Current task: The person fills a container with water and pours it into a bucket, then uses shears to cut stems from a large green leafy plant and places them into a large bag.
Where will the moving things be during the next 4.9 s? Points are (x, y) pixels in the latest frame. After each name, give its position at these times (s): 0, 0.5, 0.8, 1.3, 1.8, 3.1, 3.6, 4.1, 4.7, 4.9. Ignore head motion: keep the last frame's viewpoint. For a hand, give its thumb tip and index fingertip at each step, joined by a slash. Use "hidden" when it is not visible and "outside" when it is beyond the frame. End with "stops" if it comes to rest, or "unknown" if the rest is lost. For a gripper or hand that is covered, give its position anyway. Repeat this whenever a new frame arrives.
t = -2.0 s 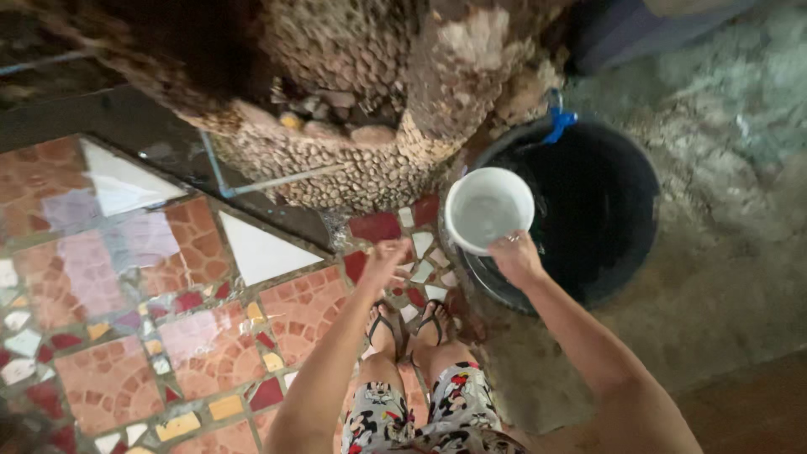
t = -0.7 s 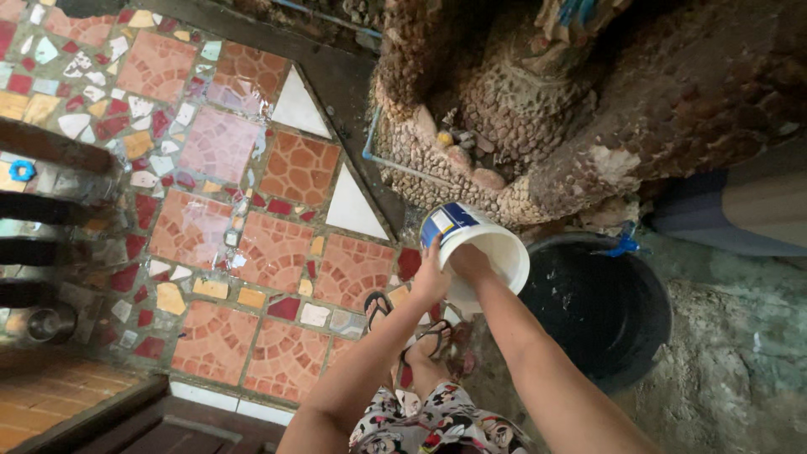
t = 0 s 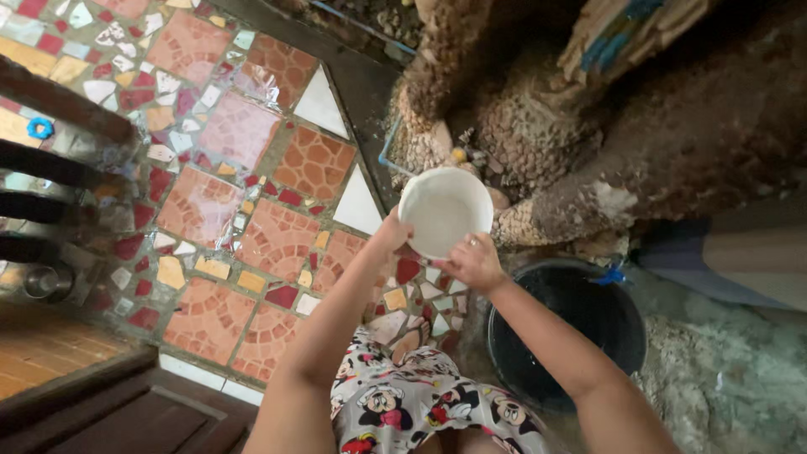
white paint pail with blue label: (445, 214) (325, 154) (278, 87) outside outside outside outside outside outside outside
left hand: (410, 230)/(409, 210) (364, 206)/(369, 208) (329, 155)/(329, 156) (291, 1)/outside outside outside outside outside outside outside
right hand: (435, 263)/(454, 262) (328, 171)/(352, 178) (272, 101)/(297, 109) outside outside outside outside outside outside outside

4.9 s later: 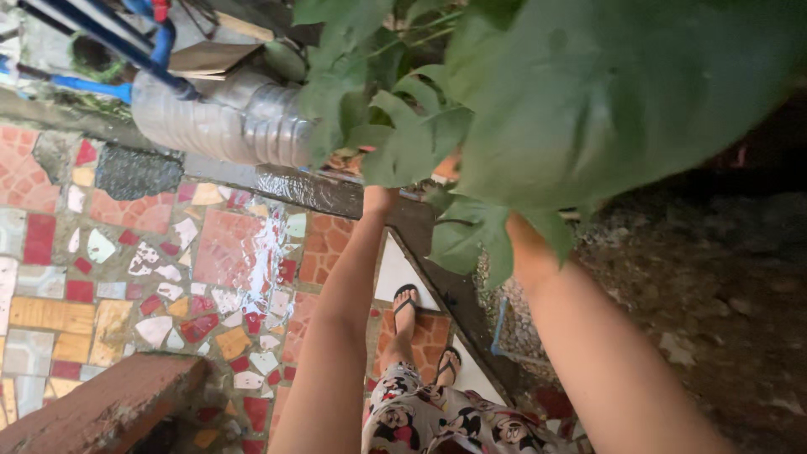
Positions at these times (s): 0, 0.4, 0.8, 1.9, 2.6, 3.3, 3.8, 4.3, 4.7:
white paint pail with blue label: (539, 214) (514, 220) (494, 226) outside outside outside outside outside outside
left hand: (396, 174)/(393, 158) (411, 166)/(404, 143) (441, 189)/(440, 167) outside outside outside outside outside outside
right hand: (434, 152)/(448, 151) (429, 150)/(446, 145) (451, 181)/(469, 174) outside outside outside outside outside outside

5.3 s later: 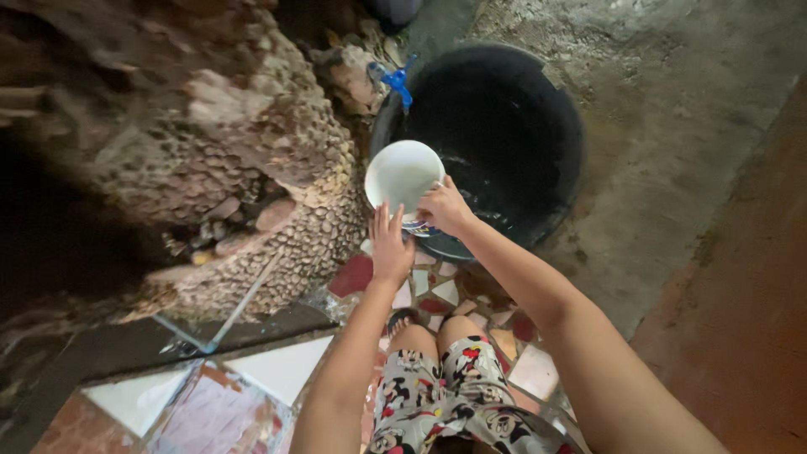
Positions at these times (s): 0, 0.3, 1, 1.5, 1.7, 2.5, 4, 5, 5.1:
white paint pail with blue label: (406, 187) (372, 201) (140, 448) outside outside outside hidden hidden hidden
left hand: (410, 239)/(399, 206) (392, 256)/(384, 238) outside outside outside outside unknown
right hand: (423, 220)/(422, 212) (399, 253)/(395, 242) outside outside outside outside unknown

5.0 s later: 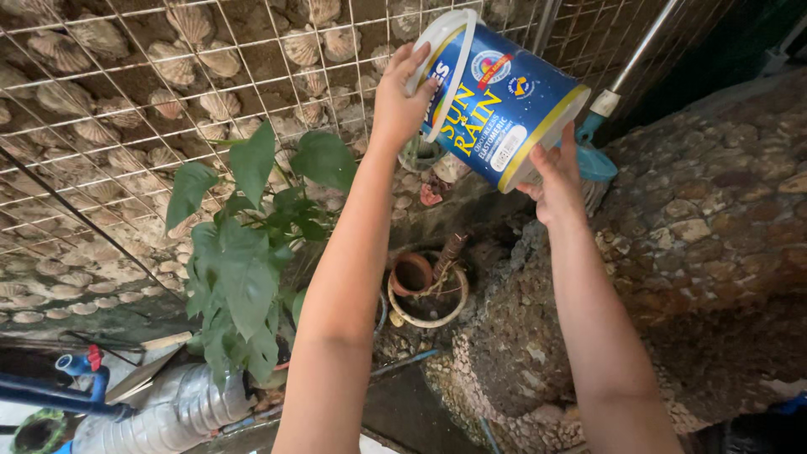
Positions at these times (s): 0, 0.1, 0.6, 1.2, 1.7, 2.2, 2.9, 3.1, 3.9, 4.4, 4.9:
white paint pail with blue label: (497, 101) (498, 100) (504, 99) (502, 98) (494, 146) (472, 257) (465, 331) (466, 328) (461, 326) (451, 359) (467, 436)
left hand: (433, 83)/(426, 44) (433, 82)/(427, 43) (442, 77)/(436, 38) (437, 76)/(432, 37) (456, 113)/(456, 69) (451, 227)/(453, 190) (447, 301)/(447, 279) (445, 296)/(443, 278) (429, 295)/(422, 288) (438, 355)/(424, 345) outside/(460, 439)
right hand: (538, 149)/(572, 122) (536, 149)/(571, 122) (538, 148)/(584, 124) (534, 149)/(581, 122) (509, 232)/(527, 193) (482, 332)/(487, 300) (466, 377)/(509, 362) (465, 370)/(509, 355) (479, 374)/(517, 342) (496, 409)/(495, 369) (515, 427)/(511, 385)

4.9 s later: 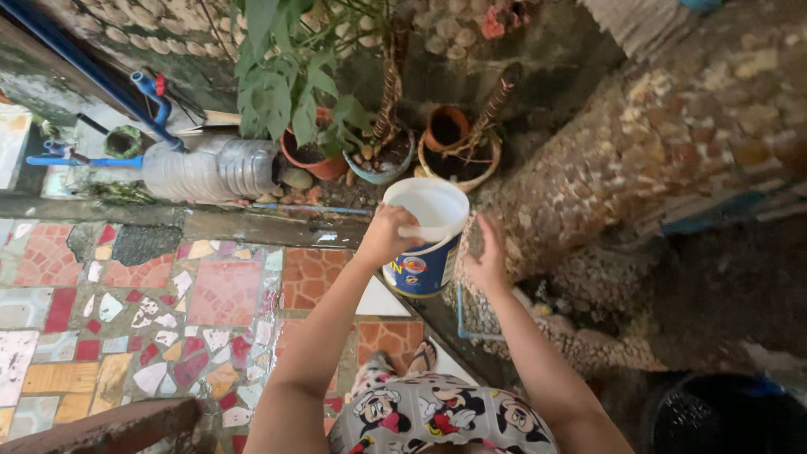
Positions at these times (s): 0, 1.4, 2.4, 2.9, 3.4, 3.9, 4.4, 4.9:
white paint pail with blue label: (424, 236) outside outside outside outside outside stops
left hand: (420, 244)/(415, 229) outside outside outside outside outside outside outside
right hand: (471, 253)/(483, 216) outside outside outside outside outside outside outside

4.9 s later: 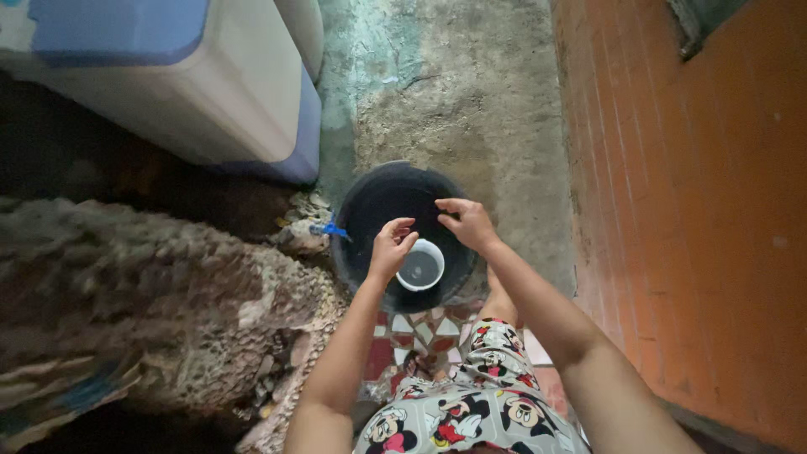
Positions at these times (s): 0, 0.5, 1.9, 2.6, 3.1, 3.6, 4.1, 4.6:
left hand: (416, 236)/(412, 223) (461, 145)/(455, 136) outside outside outside outside outside outside
right hand: (440, 217)/(439, 201) (491, 108)/(484, 97) outside outside outside outside outside outside

